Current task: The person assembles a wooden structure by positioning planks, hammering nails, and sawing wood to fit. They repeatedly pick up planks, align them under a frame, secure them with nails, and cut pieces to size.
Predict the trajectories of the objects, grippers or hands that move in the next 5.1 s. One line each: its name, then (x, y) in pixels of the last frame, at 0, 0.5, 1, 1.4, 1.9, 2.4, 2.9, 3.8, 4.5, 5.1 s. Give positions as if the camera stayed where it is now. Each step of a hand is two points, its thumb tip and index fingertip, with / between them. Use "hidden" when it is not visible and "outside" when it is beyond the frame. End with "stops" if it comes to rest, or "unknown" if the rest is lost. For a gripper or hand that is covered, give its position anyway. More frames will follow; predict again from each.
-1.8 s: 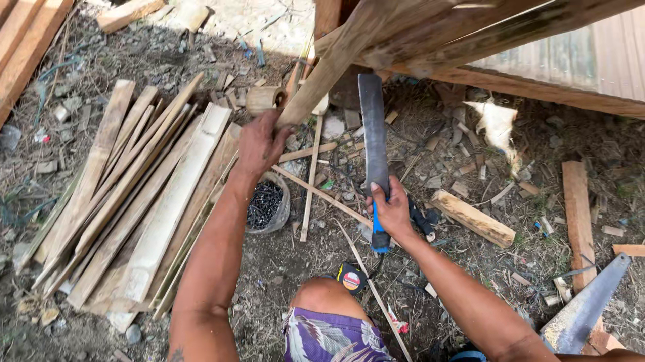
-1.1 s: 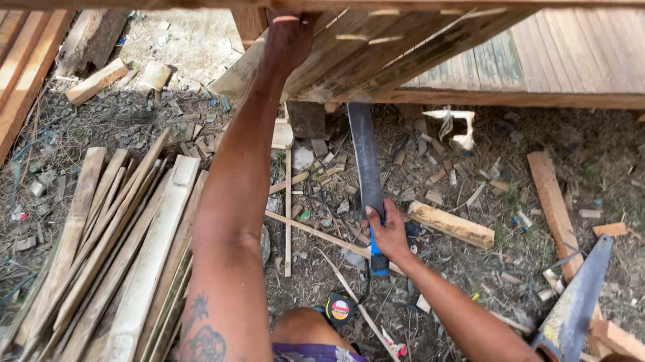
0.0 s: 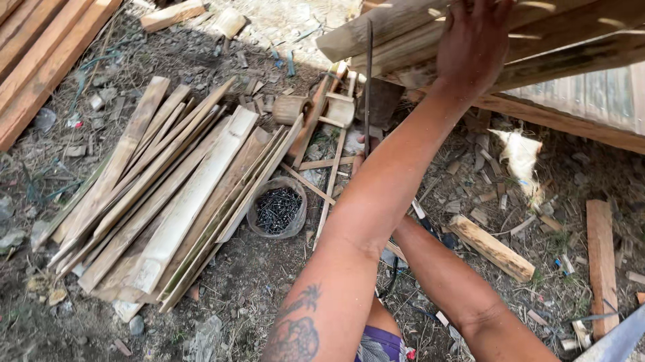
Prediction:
machete with blue handle: (368, 106) (376, 91) (372, 106) (374, 103) (479, 194) (519, 258) (508, 269) (609, 313) (598, 323) outside
tan bamboo slat: (423, 20) (418, 18) (422, 21) (418, 24) (435, 149) (447, 233) (454, 249) (496, 320) (488, 324) (478, 322)
left hand: (492, 33)/outside (467, 27)/outside (474, 26)/outside (463, 33)/outside unknown
right hand: (373, 158)/(365, 146) (355, 154)/(346, 151) (352, 181)/(344, 177) (358, 169)/(352, 166) (470, 230)/(480, 225) (507, 276)/(518, 274) (515, 299)/(529, 286) (560, 341)/(574, 347) (554, 350)/(564, 354) (606, 361)/outside

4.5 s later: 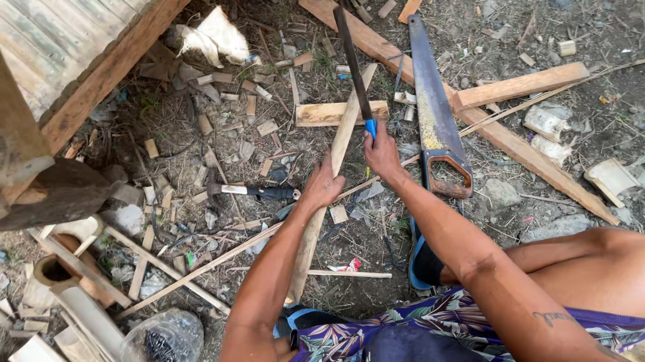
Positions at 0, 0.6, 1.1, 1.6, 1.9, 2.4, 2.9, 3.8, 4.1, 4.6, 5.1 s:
machete with blue handle: (358, 78) (413, 55) (395, 25) (348, 95) (496, 36) outside (362, 41) (518, 76) (353, 96) (353, 119) (345, 117)
tan bamboo slat: (331, 179) (326, 187) (327, 180) (327, 193) (321, 191) (320, 192) (320, 192) (319, 181) (318, 175) (314, 199) (309, 214)
left hand: (343, 180)/(324, 149) (340, 177)/(331, 162) (341, 180)/(323, 164) (339, 182)/(325, 168) (337, 179)/(324, 165) (336, 185)/(317, 166) (335, 191)/(309, 162) (330, 193)/(308, 167) (327, 198)/(306, 163) (328, 197)/(303, 166) (321, 172)/(296, 151)
right hand: (368, 133)/(375, 123) (376, 119)/(385, 106) (388, 90)/(395, 85) (367, 120)/(373, 112) (379, 108)/(386, 89) (402, 78)/(412, 59) (375, 108)/(382, 99) (391, 112)/(396, 100) (365, 136)/(370, 143) (358, 141)/(370, 133) (360, 146)/(365, 135)

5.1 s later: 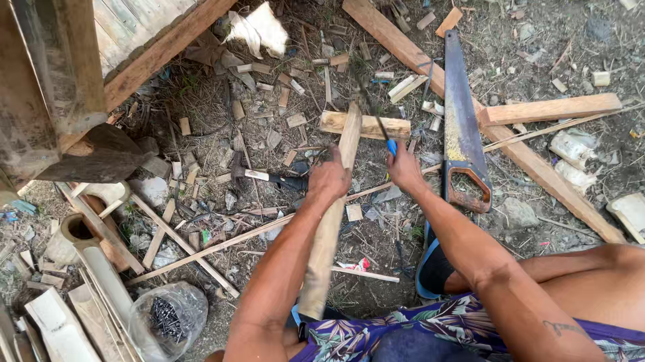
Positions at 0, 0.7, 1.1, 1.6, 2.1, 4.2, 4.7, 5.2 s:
machete with blue handle: (378, 121) (365, 96) (361, 127) (362, 124) (362, 123) outside stops
tan bamboo slat: (331, 208) (351, 210) (357, 225) (357, 224) (351, 222) hidden outside outside
left hand: (349, 169)/(328, 145) (360, 163)/(340, 138) (360, 162)/(338, 140) (359, 164)/(339, 141) (355, 169)/(338, 144) (174, 313)/(180, 312) (130, 353)/(121, 356) outside
right hand: (389, 151)/(395, 142) (377, 147)/(386, 136) (371, 157)/(383, 145) (370, 151)/(380, 145) (373, 159)/(384, 154) unknown

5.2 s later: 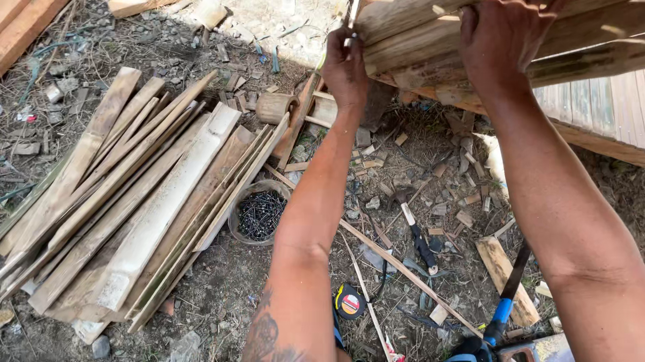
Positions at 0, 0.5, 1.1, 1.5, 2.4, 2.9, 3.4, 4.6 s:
tan bamboo slat: (443, 10) (440, 2) (402, 20) (402, 25) (400, 23) (389, 25) (393, 27) (390, 46)
claw hammer with black grip: (416, 231) (416, 231) (416, 219) (423, 227) (408, 89) (406, 87) (410, 75) (413, 77)
left hand: (357, 41)/(353, 34) (354, 38)/(351, 32) (356, 42)/(350, 28) (359, 39)/(357, 30) (345, 44)/(351, 32) (354, 37)/(350, 26) (366, 48)/(346, 29) (323, 88)/(319, 60)
right hand: (478, 10)/(475, 21) (481, 4)/(483, 5) (410, 239)/(416, 225) (422, 240)/(433, 228) (403, 103)/(417, 93) (398, 101)/(416, 90) (401, 104)/(418, 90) (402, 107)/(424, 91)

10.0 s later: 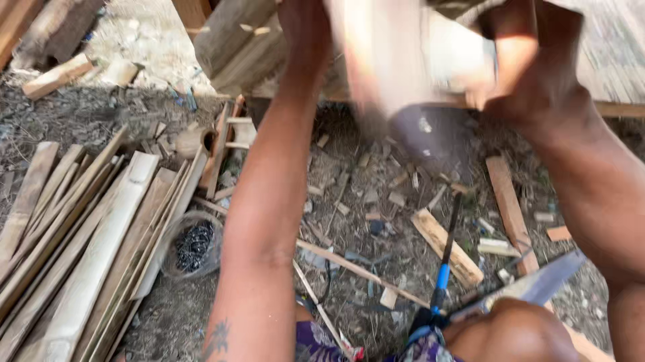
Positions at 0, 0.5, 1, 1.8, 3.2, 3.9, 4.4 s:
machete with blue handle: (446, 253) (446, 253) (446, 253) (446, 253) (446, 253) (472, 265) (409, 195)
claw hammer with black grip: (474, 60) (429, 80) (396, 94) (297, 213) (317, 232) (312, 241) (312, 241)
wide pale bamboo slat: (101, 261) (101, 261) (101, 261) (101, 261) (312, 194) (414, 203) (339, 119)
left hand: outside (338, 3)/outside (303, 47)/(290, 42) (167, 231)/(164, 222) (298, 216)/(283, 191) (395, 220)/(378, 195) (295, 155)/(279, 135)
right hand: (464, 10)/outside (461, 11)/outside (384, 111)/(394, 97) (229, 238)/(226, 231) (348, 210)/(349, 209) (459, 277)/(456, 279) (395, 222)/(398, 217)

